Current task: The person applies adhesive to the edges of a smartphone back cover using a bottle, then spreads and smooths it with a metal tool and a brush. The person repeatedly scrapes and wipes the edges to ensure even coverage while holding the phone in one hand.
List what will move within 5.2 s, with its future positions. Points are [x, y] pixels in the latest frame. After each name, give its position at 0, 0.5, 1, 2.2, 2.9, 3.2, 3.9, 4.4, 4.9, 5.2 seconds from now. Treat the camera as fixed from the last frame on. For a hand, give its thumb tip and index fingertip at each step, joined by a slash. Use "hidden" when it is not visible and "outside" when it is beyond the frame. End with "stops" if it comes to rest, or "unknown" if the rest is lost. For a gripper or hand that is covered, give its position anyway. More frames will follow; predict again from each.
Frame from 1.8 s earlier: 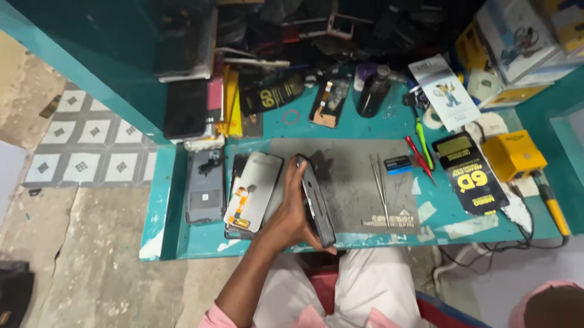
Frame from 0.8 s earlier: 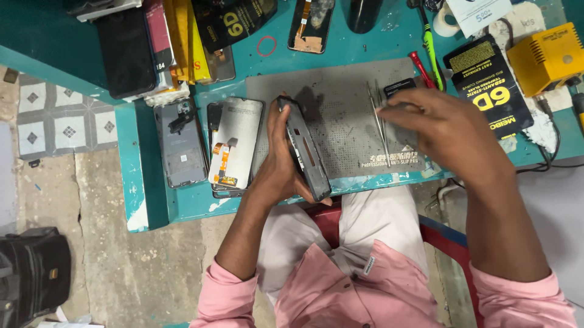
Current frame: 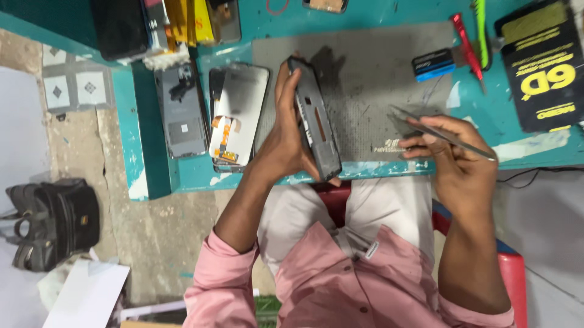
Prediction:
black and grey phone frame: [315, 119] [318, 99] [320, 90] [325, 89] [329, 95] [333, 87] stops
metal tweezers: [444, 136] [443, 139] [423, 138] [393, 170] [399, 170] [395, 162] [391, 153] [381, 134] [380, 119] [380, 134]
left hand: [337, 188]/[293, 73] [343, 173]/[301, 53] [338, 165]/[304, 47] [349, 127]/[317, 63] [355, 139]/[324, 70] [355, 159]/[318, 47] [351, 159]/[317, 48] [347, 166]/[317, 46] [341, 170]/[317, 42] [352, 151]/[316, 47]
right hand: [428, 132]/[426, 118] [427, 129]/[418, 118] [398, 131]/[398, 114] [374, 167]/[376, 146] [380, 165]/[380, 144] [375, 158]/[376, 137] [371, 146]/[372, 128] [363, 129]/[363, 112] [362, 114]/[361, 97] [362, 126]/[362, 111]

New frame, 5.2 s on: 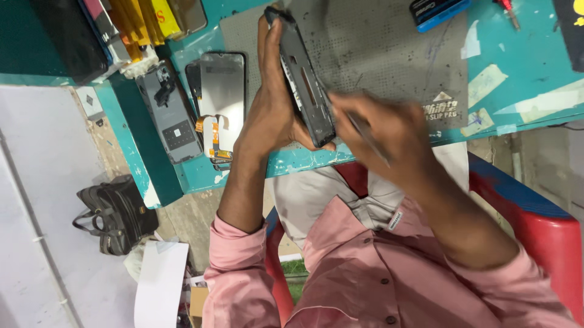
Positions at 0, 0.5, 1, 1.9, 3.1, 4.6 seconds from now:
black and grey phone frame: [301, 77] [302, 80] [302, 81] [298, 83] [295, 83] [290, 87]
metal tweezers: [358, 125] [357, 115] [350, 88] [336, 42] [373, 181] [363, 152]
left hand: [337, 139]/[270, 30] [337, 156]/[268, 32] [335, 164]/[268, 29] [330, 165]/[264, 29] [330, 167]/[261, 33] [326, 174]/[256, 39]
right hand: [339, 115]/[336, 98] [335, 106]/[331, 85] [326, 84]/[322, 62] [315, 40]/[309, 20] [355, 179]/[351, 154] [333, 140]/[337, 125]

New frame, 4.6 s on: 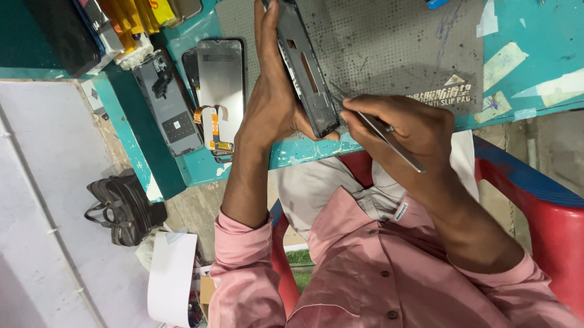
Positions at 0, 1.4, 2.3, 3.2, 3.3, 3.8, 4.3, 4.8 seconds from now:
black and grey phone frame: [300, 64] [300, 66] [296, 65] [299, 68] [299, 67] [300, 67] [287, 74] [282, 88]
metal tweezers: [377, 128] [386, 168] [464, 153] [469, 165] [472, 164] [472, 165] [409, 164] [389, 172]
left hand: [337, 156]/[265, 13] [334, 154]/[265, 11] [333, 150]/[259, 16] [332, 146]/[262, 12] [331, 146]/[262, 12] [334, 142]/[260, 19] [333, 144]/[248, 33] [321, 110]/[257, 102]
right hand: [345, 117]/[350, 101] [381, 140]/[378, 117] [427, 126]/[428, 106] [440, 145]/[452, 123] [437, 141]/[452, 122] [443, 145]/[445, 128] [385, 154]/[387, 122] [367, 163]/[368, 142]

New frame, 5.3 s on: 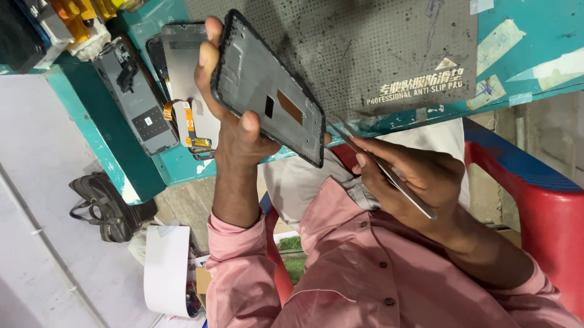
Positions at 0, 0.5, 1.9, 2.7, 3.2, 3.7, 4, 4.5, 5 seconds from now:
black and grey phone frame: [268, 88] [269, 90] [275, 62] [275, 54] stops
metal tweezers: [383, 169] [378, 169] [376, 163] [374, 159] [358, 130] [351, 102] [356, 111] [345, 95] [318, 51]
left hand: [303, 100]/[248, 122] [314, 114]/[248, 125] [313, 95]/[220, 13] [330, 135]/outside [323, 143]/outside [328, 141]/outside [322, 137]/outside [327, 120]/[229, 2] [317, 87]/outside
right hand: [360, 158]/[361, 134] [356, 159]/[357, 136] [353, 158]/[351, 133] [350, 150]/[347, 126] [336, 122]/[335, 102] [330, 97]/[328, 80] [333, 101]/[329, 81] [319, 86]/[319, 68] [292, 42]/[295, 23]

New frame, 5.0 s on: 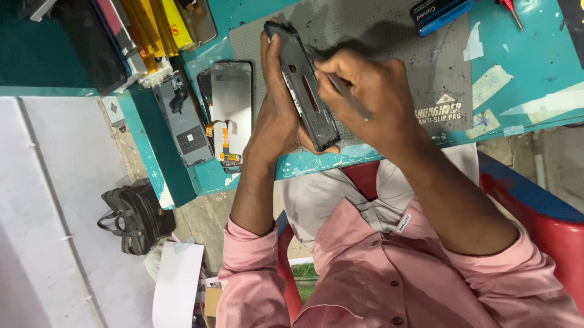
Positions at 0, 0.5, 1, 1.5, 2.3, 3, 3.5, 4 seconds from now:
metal tweezers: [338, 85] [342, 33] [346, 34] [338, 35] [363, 108] [337, 80] [348, 125] [346, 122]
left hand: [336, 115]/[271, 41] [341, 164]/[267, 39] [337, 166]/[267, 42] [336, 162]/[264, 43] [340, 156]/[265, 42] [335, 133]/[266, 49] [337, 130]/[266, 42] [344, 141]/[268, 42]
right hand: [318, 77]/[320, 63] [319, 28]/[315, 24] [322, 30]/[319, 29] [308, 31]/[312, 28] [338, 101]/[337, 95] [319, 72]/[321, 63] [329, 117]/[335, 105] [325, 112]/[333, 104]

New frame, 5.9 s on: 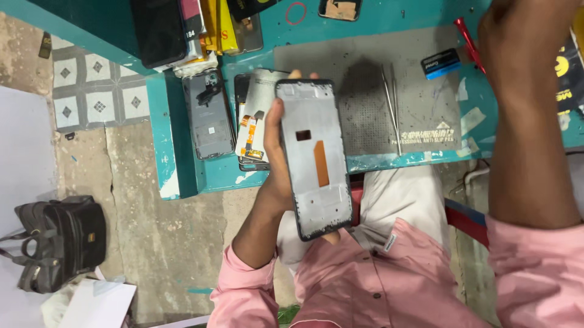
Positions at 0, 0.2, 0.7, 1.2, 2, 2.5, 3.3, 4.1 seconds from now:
black and grey phone frame: [313, 159] [327, 170] [339, 192] [343, 189] [340, 199] [343, 197] [338, 193] [329, 177]
green and black brush: hidden hidden [450, 63] [484, 80] [477, 80] [468, 102] [451, 109] [435, 160]
left hand: [287, 131]/[291, 75] [350, 243]/[293, 110] [350, 251]/[321, 146] [348, 262]/[336, 157] [339, 272]/[331, 174] [347, 262]/[330, 170] [354, 256]/[331, 165] [363, 225]/[320, 151]

